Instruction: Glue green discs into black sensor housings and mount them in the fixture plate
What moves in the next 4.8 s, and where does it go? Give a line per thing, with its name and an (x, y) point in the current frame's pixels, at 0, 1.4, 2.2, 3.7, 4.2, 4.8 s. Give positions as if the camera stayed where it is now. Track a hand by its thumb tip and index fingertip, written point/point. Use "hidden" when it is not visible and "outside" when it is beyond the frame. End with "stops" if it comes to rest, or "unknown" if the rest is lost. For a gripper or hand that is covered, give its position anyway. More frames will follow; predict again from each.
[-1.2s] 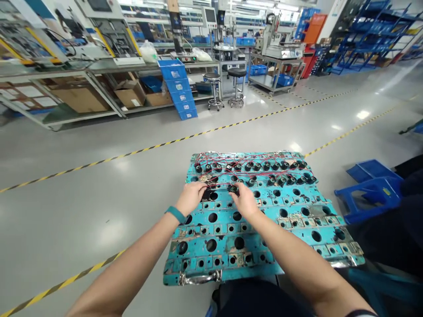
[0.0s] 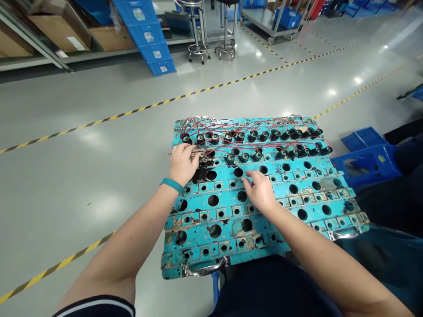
left hand: (199, 153)/(197, 148) (198, 153)/(199, 158) (184, 145)/(185, 144) unknown
right hand: (243, 178)/(243, 172) (229, 163)/(228, 159) (233, 163)/(226, 160) outside outside outside

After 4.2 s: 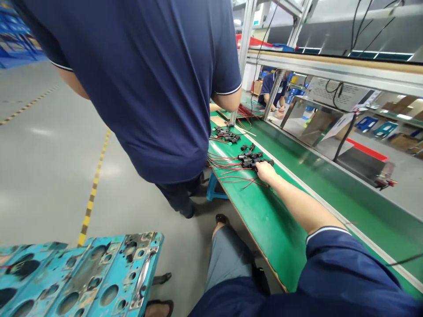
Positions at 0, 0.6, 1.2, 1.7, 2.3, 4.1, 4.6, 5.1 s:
black sensor housing with red wire: (256, 167) (249, 201) outside hidden hidden hidden hidden hidden
black sensor housing with red wire: hidden hidden hidden hidden hidden hidden (238, 154) (236, 194)
right hand: (254, 173)/(256, 168) (251, 206)/(241, 199) outside unknown

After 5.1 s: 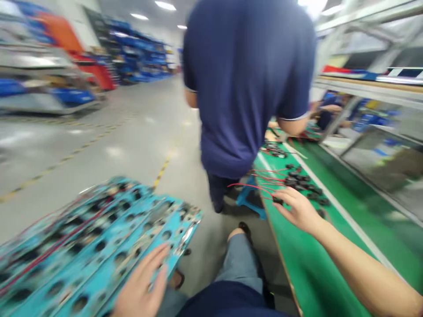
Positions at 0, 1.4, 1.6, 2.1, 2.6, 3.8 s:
black sensor housing with red wire: (278, 200) outside outside hidden hidden outside
right hand: (276, 205)/(272, 199) outside outside outside outside outside

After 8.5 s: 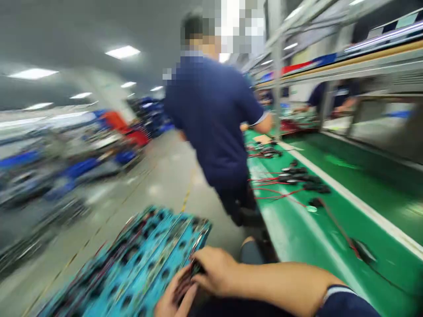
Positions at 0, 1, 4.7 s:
black sensor housing with red wire: (196, 268) outside hidden
right hand: (193, 282)/(190, 268) outside (267, 184)/(268, 183)

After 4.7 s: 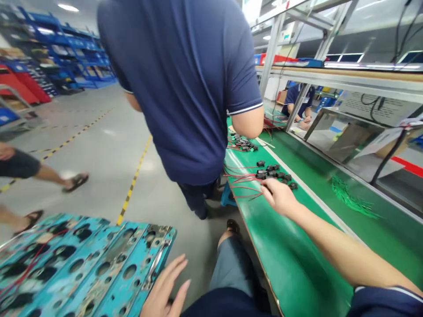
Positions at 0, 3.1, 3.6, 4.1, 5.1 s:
black sensor housing with red wire: hidden hidden (286, 145) (254, 196) outside

